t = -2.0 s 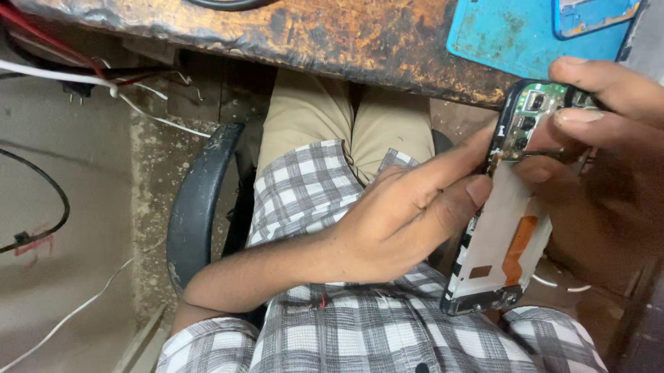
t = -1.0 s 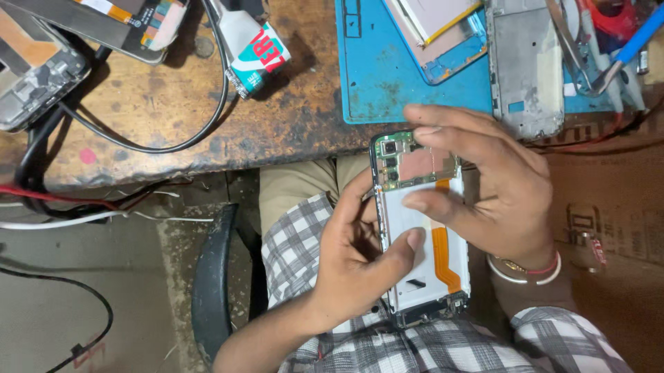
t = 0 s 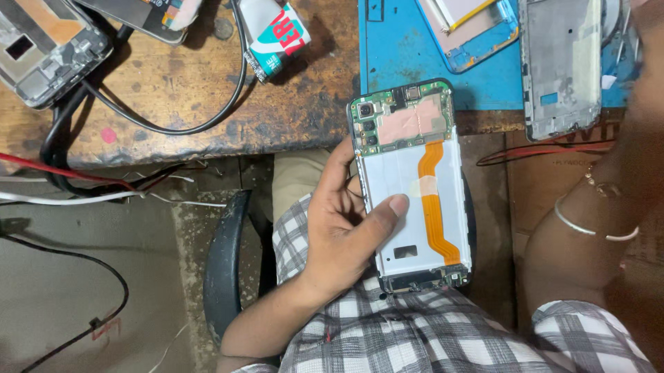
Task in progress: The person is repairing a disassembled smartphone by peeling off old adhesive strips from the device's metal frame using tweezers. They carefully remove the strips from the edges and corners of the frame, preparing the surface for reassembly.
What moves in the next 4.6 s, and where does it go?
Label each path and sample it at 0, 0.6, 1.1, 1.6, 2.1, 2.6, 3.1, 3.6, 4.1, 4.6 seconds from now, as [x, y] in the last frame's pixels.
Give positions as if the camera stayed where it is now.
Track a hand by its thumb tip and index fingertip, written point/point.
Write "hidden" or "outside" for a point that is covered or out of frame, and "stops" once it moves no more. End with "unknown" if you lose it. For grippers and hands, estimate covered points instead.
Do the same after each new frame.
opened smartphone with green circuit board and orange flex cable: [409, 186] [348, 188] [299, 186] [444, 161] [422, 164] [416, 165] [420, 172] [443, 174] [462, 181] [440, 177]
grey metal phone frame: [561, 60] [561, 60] [561, 60] [561, 60] [581, 24] [639, 2] [534, 125] [420, 218] [428, 229] [415, 227]
curved metal tweezers: [619, 39] [410, 104] [366, 118] stops
cream adhesive strip: [587, 67] [587, 67] [587, 67] [587, 67] [595, 51] [648, 42] [582, 152] [460, 242] [463, 264] [444, 249]
left hand: [398, 202]/[375, 130] [371, 213]/[309, 142] [327, 207]/[254, 149] [455, 181]/[413, 99] [437, 189]/[379, 106] [430, 184]/[372, 105] [423, 192]/[411, 124] [436, 215]/[442, 193] [431, 229]/[441, 207] [431, 223]/[440, 206]
right hand: [618, 67]/[626, 49] [441, 123]/[433, 91] [554, 15]/[575, 1] outside [557, 71]/[594, 41] [589, 88]/[658, 82] [580, 182]/[650, 176] [528, 217]/[549, 192] [528, 192]/[524, 164] [485, 200]/[504, 171]

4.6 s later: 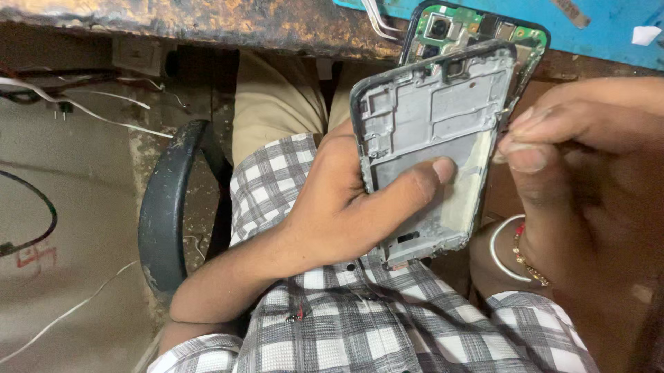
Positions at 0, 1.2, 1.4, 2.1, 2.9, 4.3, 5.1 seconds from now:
opened smartphone with green circuit board and orange flex cable: [460, 114] [446, 114] [448, 113] [355, 131] [374, 116] [407, 143] [422, 108]
grey metal phone frame: [431, 155] [406, 161] [410, 156] [321, 159] [311, 156] [344, 184] [388, 139]
curved metal tweezers: [376, 16] [376, 16] [376, 16] outside [520, 242] [493, 229] [538, 196]
cream adhesive strip: [463, 197] [429, 210] [451, 204] [392, 193] [325, 198] [373, 242] [443, 141]
left hand: [438, 174]/[451, 155] [422, 176]/[449, 148] [423, 170]/[442, 148] [326, 158]/[343, 112] [363, 169]/[384, 143] [371, 195]/[393, 171] [415, 145]/[429, 135]
right hand: [509, 155]/[542, 118] [519, 155]/[546, 149] [567, 147]/[575, 127] outside [483, 258]/[513, 210] [488, 267]/[499, 243] [464, 163]/[513, 125]

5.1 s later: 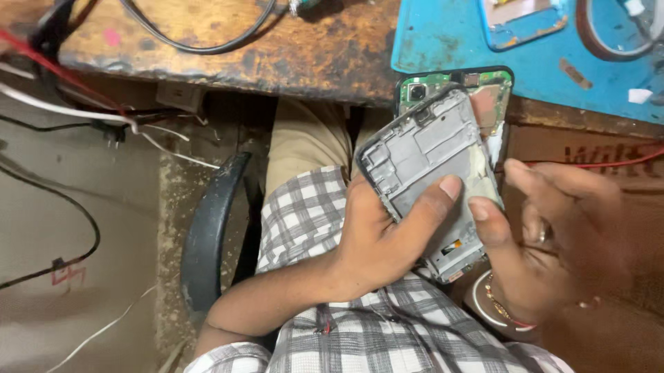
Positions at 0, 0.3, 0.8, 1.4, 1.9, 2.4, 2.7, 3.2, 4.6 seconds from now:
opened smartphone with green circuit board and orange flex cable: [451, 161] [458, 157] [471, 153] [459, 156] [461, 157] [464, 176] [448, 147] [439, 151] [451, 164]
grey metal phone frame: [434, 184] [429, 194] [432, 218] [435, 237] [416, 218] [411, 212] [414, 189] [426, 194] [432, 200]
curved metal tweezers: [546, 236] [579, 266] [599, 248] [588, 228] [585, 242] [582, 257] [580, 266] [496, 266] [562, 248]
cream adhesive strip: [481, 190] [493, 218] [492, 260] [501, 285] [480, 263] [460, 259] [471, 217] [466, 192] [473, 220]
left hand: [446, 189]/[455, 182] [445, 195]/[457, 155] [429, 221]/[455, 200] [434, 248]/[467, 223] [413, 223]/[439, 200] [400, 210]/[430, 176] [422, 198]/[427, 146] [439, 203]/[449, 190] [442, 208]/[452, 195]
right hand: [482, 206]/[523, 177] [506, 234]/[538, 201] [528, 217]/[525, 196] [522, 206]/[501, 201] [549, 227]/[518, 203] [541, 273]/[529, 251] [509, 250]/[529, 227] [463, 200]/[480, 179] [495, 203]/[510, 182]

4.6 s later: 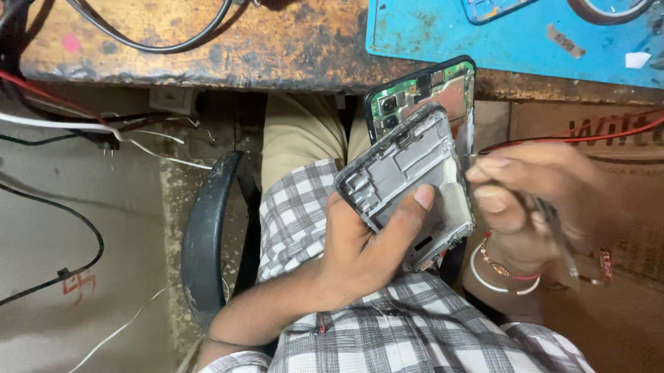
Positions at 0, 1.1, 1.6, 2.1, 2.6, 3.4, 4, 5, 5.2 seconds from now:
opened smartphone with green circuit board and orange flex cable: [427, 145] [378, 133] [374, 139] [380, 142] [371, 148] [378, 148] [389, 149] [368, 135] [379, 118]
grey metal phone frame: [410, 186] [363, 179] [356, 179] [358, 184] [361, 187] [378, 194] [384, 195] [369, 173] [376, 168]
curved metal tweezers: [552, 228] [572, 279] [557, 272] [504, 259] [515, 259] [530, 257] [535, 241] [494, 274] [444, 249]
cream adhesive strip: [454, 205] [423, 204] [420, 208] [422, 218] [414, 218] [413, 227] [413, 230] [404, 208] [415, 195]
left hand: [420, 194]/[432, 178] [366, 190]/[384, 174] [366, 195]/[382, 178] [375, 206]/[389, 181] [378, 209]/[399, 204] [389, 214]/[397, 232] [392, 211]/[401, 222] [379, 190]/[390, 201] [383, 179]/[395, 191]
right hand: [478, 184]/[493, 159] [511, 247]/[508, 224] [530, 224]/[507, 213] [453, 233]/[486, 219] [472, 256]/[488, 211] [502, 248]/[497, 205] [489, 226]/[493, 201] [477, 220]/[466, 185] [438, 184]/[459, 186]

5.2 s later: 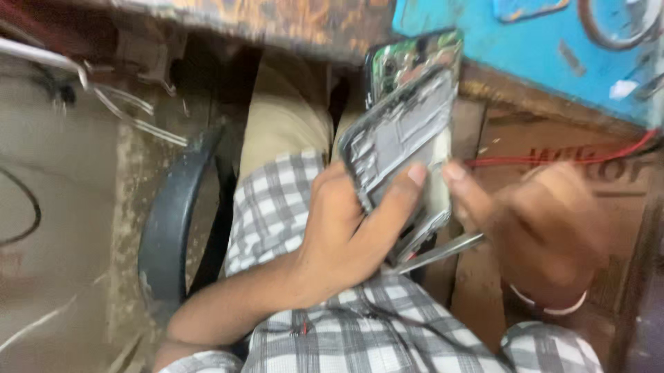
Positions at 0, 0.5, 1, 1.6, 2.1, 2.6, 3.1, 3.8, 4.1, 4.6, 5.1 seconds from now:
opened smartphone with green circuit board and orange flex cable: [413, 119] [408, 124] [403, 125] [391, 141] [380, 137] [353, 99] [378, 109] [380, 110] [388, 115] [407, 125] [396, 126]
grey metal phone frame: [403, 166] [419, 165] [400, 181] [363, 209] [353, 196] [302, 147] [355, 168] [349, 174] [345, 182] [378, 191] [370, 185]
curved metal tweezers: [451, 249] [437, 243] [441, 238] [475, 313] [490, 344] [526, 361] [481, 290] [469, 309] [514, 319] [450, 303] [524, 279]
cream adhesive strip: [438, 194] [427, 158] [434, 166] [436, 221] [436, 236] [410, 202] [444, 223] [450, 238] [476, 237] [410, 243] [474, 142]
left hand: [411, 176]/[415, 190] [409, 170]/[409, 181] [400, 170]/[407, 188] [388, 195]/[406, 188] [375, 192]/[390, 178] [312, 164]/[330, 160] [364, 165]/[377, 152] [361, 168]/[377, 155] [364, 167]/[383, 163] [395, 172]/[409, 167] [378, 169]/[396, 159]
right hand: [450, 189]/[472, 191] [470, 207]/[461, 160] [434, 190]/[447, 176] [432, 243]/[447, 231] [447, 256]/[456, 253] [453, 291]/[473, 278] [450, 231]/[500, 223] [448, 240]/[471, 229] [466, 218]/[467, 201] [423, 254]/[421, 237] [451, 202]/[488, 138]

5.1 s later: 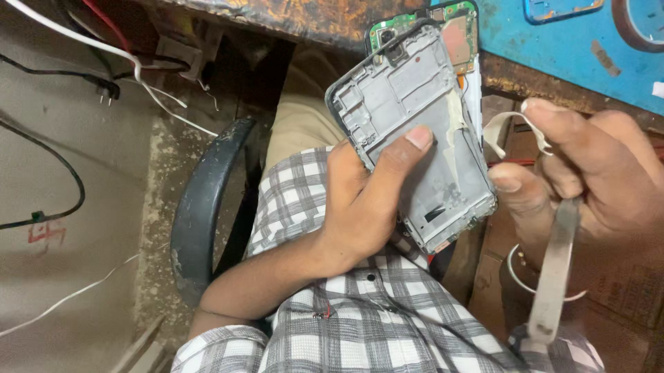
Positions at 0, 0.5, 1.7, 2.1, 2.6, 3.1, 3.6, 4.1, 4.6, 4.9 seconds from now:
opened smartphone with green circuit board and orange flex cable: [436, 98] [451, 113] [455, 77] [558, 30] [518, 77] [475, 90] [468, 99] [435, 82] [448, 89] [441, 110]
grey metal phone frame: [413, 137] [424, 143] [428, 114] [653, 52] outside outside stops
curved metal tweezers: [557, 259] [495, 270] hidden [630, 174] [592, 171] [555, 167] [520, 164] [493, 130] [606, 65] outside
cream adhesive strip: [514, 119] [438, 198] [426, 173] [515, 127] outside hidden hidden hidden hidden hidden
left hand: [414, 139]/[432, 134] [436, 144]/[452, 151] [406, 108]/[427, 105] [543, 42]/[556, 54] [497, 50]/[531, 40] [500, 128]/[497, 74] [497, 140]/[496, 134] [458, 111]/[456, 110] [467, 114]/[462, 70] [449, 113]/[433, 43]
right hand: [485, 181]/[529, 115] [439, 205]/[449, 173] [508, 207]/[509, 187] [575, 183]/[578, 158] outside unknown

